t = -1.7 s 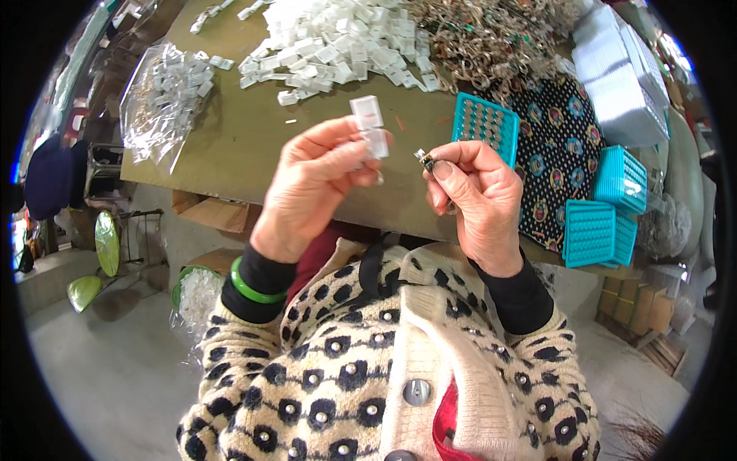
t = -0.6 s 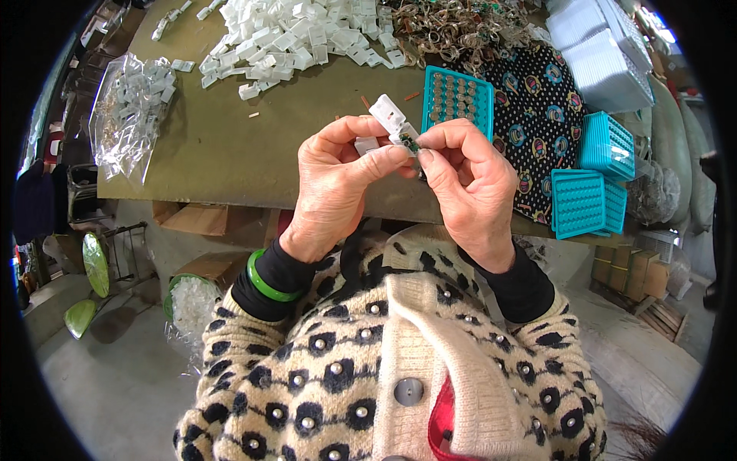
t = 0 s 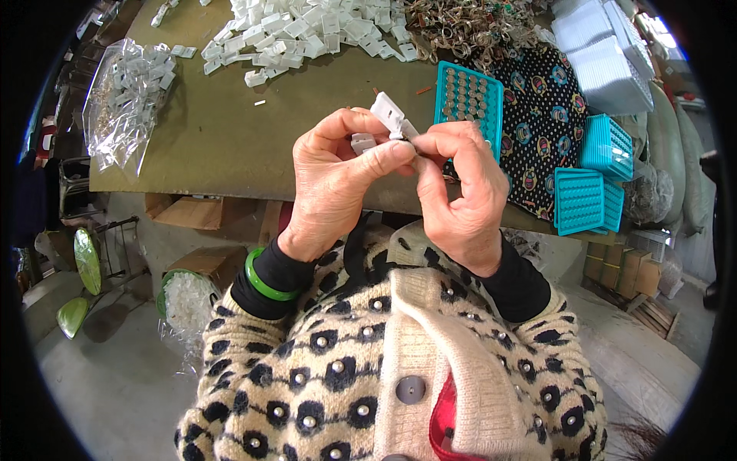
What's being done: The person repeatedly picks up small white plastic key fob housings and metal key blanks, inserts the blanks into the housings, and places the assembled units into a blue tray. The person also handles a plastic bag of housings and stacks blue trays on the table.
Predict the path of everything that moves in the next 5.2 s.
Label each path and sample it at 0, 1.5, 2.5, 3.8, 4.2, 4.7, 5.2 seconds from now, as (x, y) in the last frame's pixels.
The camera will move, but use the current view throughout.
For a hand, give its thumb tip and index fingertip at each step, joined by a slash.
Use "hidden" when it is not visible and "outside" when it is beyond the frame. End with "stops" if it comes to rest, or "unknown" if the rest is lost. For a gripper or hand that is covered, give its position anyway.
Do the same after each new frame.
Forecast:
white hinged plastic housing: (395, 121) (411, 133) (425, 144) (436, 134) (445, 139) (442, 146) (445, 133)
LED wire string with circuit board: (409, 143) (422, 174) (420, 160) (432, 150) (439, 156) (443, 207) (442, 184)
small white plastic housing: (363, 143) hidden (395, 159) (393, 157) (399, 161) (405, 170) (411, 180)
left hand: (404, 150)/(391, 133) (404, 144)/(411, 134) (420, 160)/(426, 144) (432, 161)/(432, 138) (441, 163)/(439, 144) (438, 157)/(436, 150) (428, 145)/(440, 125)
right hand: (424, 151)/(422, 141) (487, 147)/(493, 138) (497, 164)/(487, 146) (443, 151)/(452, 142) (448, 166)/(453, 158) (490, 170)/(492, 153) (481, 158)/(485, 151)

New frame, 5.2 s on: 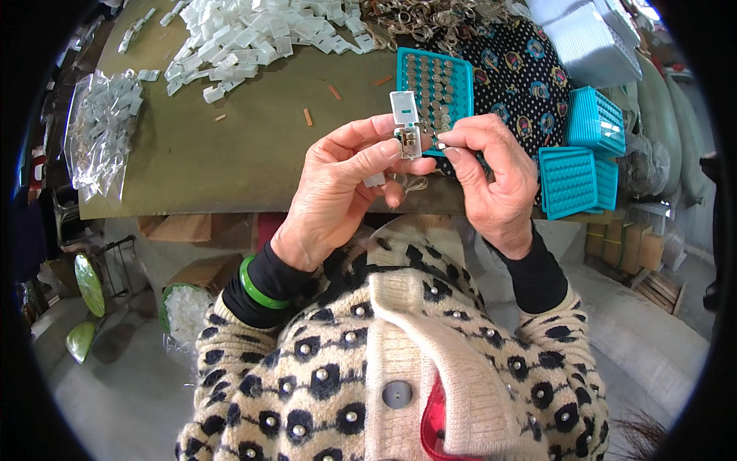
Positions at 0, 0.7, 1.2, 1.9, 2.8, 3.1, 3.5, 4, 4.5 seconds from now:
white hinged plastic housing: (407, 124) (385, 120) (405, 125) (473, 150) (484, 145) (462, 145) (404, 146) (372, 166) (377, 148)
LED wire string with circuit board: (408, 180) (376, 182) hidden hidden (450, 219) (435, 220) (379, 221) (357, 203) (370, 184)
small white plastic housing: (374, 179) (363, 167) (353, 158) (419, 172) (422, 185) (423, 190) (397, 182) (374, 176) (355, 171)
left hand: (387, 140)/(401, 116) (366, 140)/(376, 124) (393, 156)/(400, 137) (455, 181)/(466, 158) (458, 161)/(462, 145) (442, 149)/(454, 136) (375, 141)/(384, 127) (358, 152)/(360, 159) (371, 138)/(377, 115)
right hand: (449, 147)/(452, 139) (394, 140)/(396, 130) (409, 143)/(417, 122) (470, 172)/(464, 134) (504, 140)/(496, 113) (480, 130)/(478, 109) (397, 161)/(394, 129) (368, 174)/(369, 136) (487, 134)/(500, 108)

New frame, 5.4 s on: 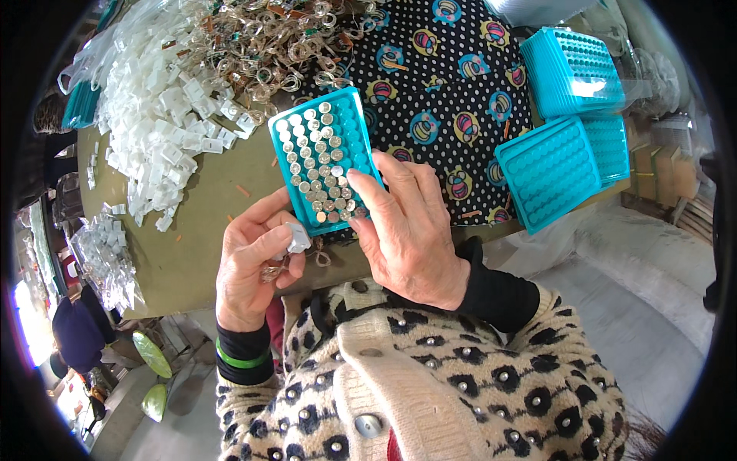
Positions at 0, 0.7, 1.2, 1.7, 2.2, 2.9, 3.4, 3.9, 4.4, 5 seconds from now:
white hinged plastic housing: (296, 237) (277, 256) (254, 267) (249, 249) (246, 250) (243, 243) (243, 233) (237, 217) (238, 214) (244, 221)
LED wire string with circuit board: (288, 264) (275, 281) (258, 291) (250, 275) (252, 278) (246, 273) (254, 266) (252, 252) (254, 247) (256, 254)
small white plastic housing: hidden hidden hidden hidden hidden (222, 249) hidden hidden hidden (225, 234)
blue tray of button batteries: (325, 161) (305, 181) (272, 200) (265, 182) stops
black patterned polka-dot cloth: (438, 109) (438, 109) (438, 109) (438, 109) (438, 109) (438, 109) (398, 125) (393, 110) (398, 88) (372, 121)
left hand: (285, 226)/(297, 189) (267, 247)/(278, 211) (240, 260)/(255, 227) (232, 245)/(246, 211) (227, 246)/(243, 209) (229, 247)/(235, 226) (228, 238)/(235, 214) (220, 225)/(228, 203) (223, 222)/(230, 200) (231, 227)/(236, 206)
right hand: (363, 221)/(359, 171) (346, 247)/(334, 198) (311, 261)/(300, 215) (312, 174)/(311, 136) outside outside (369, 219)/(378, 210) (409, 100)/(402, 100) (446, 75)/(434, 71) (395, 191)/(396, 183)

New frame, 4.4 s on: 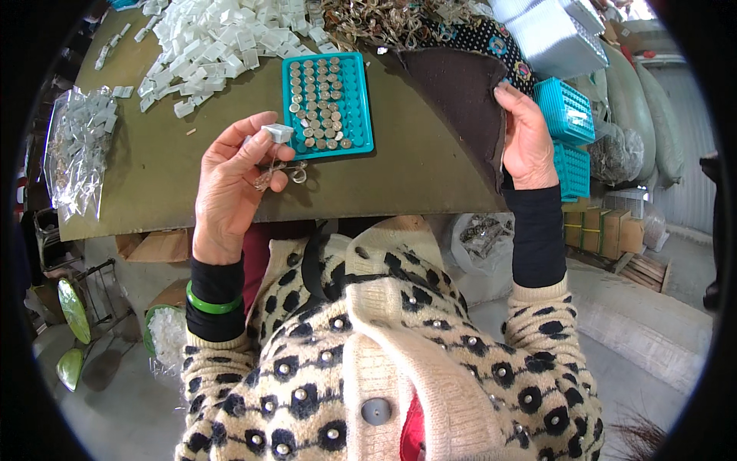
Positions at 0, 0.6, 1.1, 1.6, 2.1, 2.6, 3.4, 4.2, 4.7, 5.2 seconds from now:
white hinged plastic housing: (279, 134) (286, 141) (283, 152) (279, 154) (278, 157) (274, 155) (266, 152) (285, 149) (287, 139) (292, 146)
LED wire string with circuit board: (278, 176) (283, 181) (282, 192) (277, 193) (278, 194) (275, 193) (267, 192) (286, 186) (294, 177) (305, 180)
black patterned polka-dot cloth: (466, 86) (457, 100) (448, 116) (444, 120) (455, 119) (449, 131) (483, 101) stops
left hand: (260, 133)/(273, 118) (270, 140)/(281, 125) (268, 151)/(278, 134) (265, 153)/(273, 139) (264, 155)/(273, 141) (258, 151)/(266, 140) (251, 146)/(260, 137) (269, 144)/(278, 134) (275, 142)/(277, 120) (270, 154)/(285, 122)
right hand: (501, 92)/(493, 86) (446, 158)/(446, 153) (510, 60)/(518, 59) (498, 59)/(512, 56) (486, 57)/(488, 55) (443, 81)/(449, 84) (477, 17)/(487, 34) (500, 205)/(524, 193) (509, 196)/(524, 192) (513, 180)/(523, 177)

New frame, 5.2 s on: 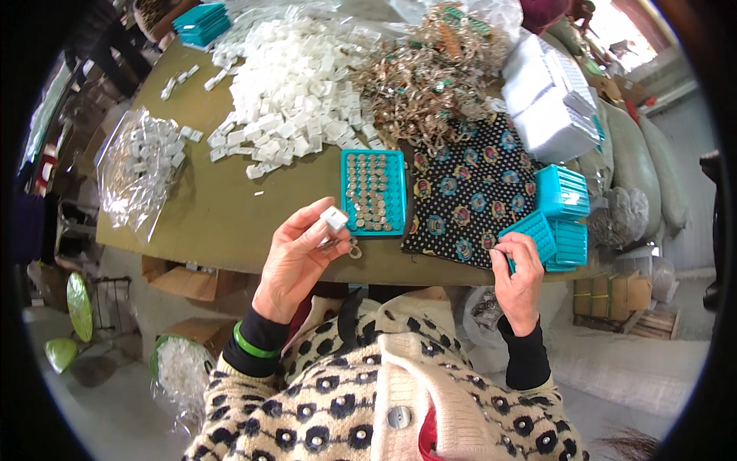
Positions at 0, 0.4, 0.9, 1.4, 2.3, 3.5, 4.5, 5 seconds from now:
white hinged plastic housing: (334, 219) (364, 220) (368, 226) (286, 221) (270, 214) (256, 203) (318, 241) (339, 239)
LED wire string with circuit board: (341, 244) (347, 252) (360, 265) (302, 257) (276, 222) (259, 237) (328, 285) (343, 280)
small white plastic housing: hidden hidden hidden hidden hidden hidden (304, 274) (321, 270)
left hand: (319, 223)/(329, 199) (350, 222)/(353, 200) (355, 235)/(353, 215) (280, 228)/(275, 209) (263, 221)/(270, 205) (245, 211)/(253, 190) (298, 240)/(313, 225) (320, 237)/(333, 223)
right hand: (494, 252)/(502, 249) (394, 247)/(401, 223) (366, 252)/(373, 211) (315, 226)/(303, 205) (199, 103)/(198, 100) (204, 122)/(199, 113) (333, 230)/(326, 223) (356, 229)/(355, 224)

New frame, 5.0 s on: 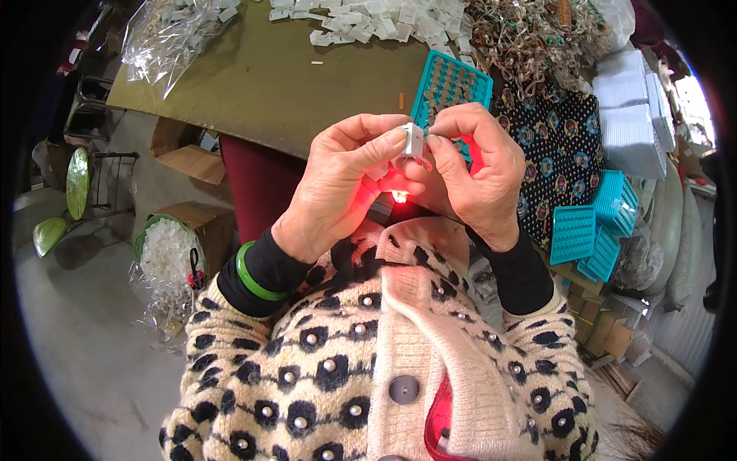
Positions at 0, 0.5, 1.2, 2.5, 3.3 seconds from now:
clear plastic bag of assembled units: (179, 35) (179, 35) (179, 35) (177, 17) (153, 13)
left hand: (392, 129)/(409, 121) (405, 138)/(419, 133) outside (100, 48)/(99, 47) (102, 66)/(96, 76)
right hand: (435, 138)/(440, 129) (444, 150)/(443, 148) (432, 167)/(438, 163) outside outside

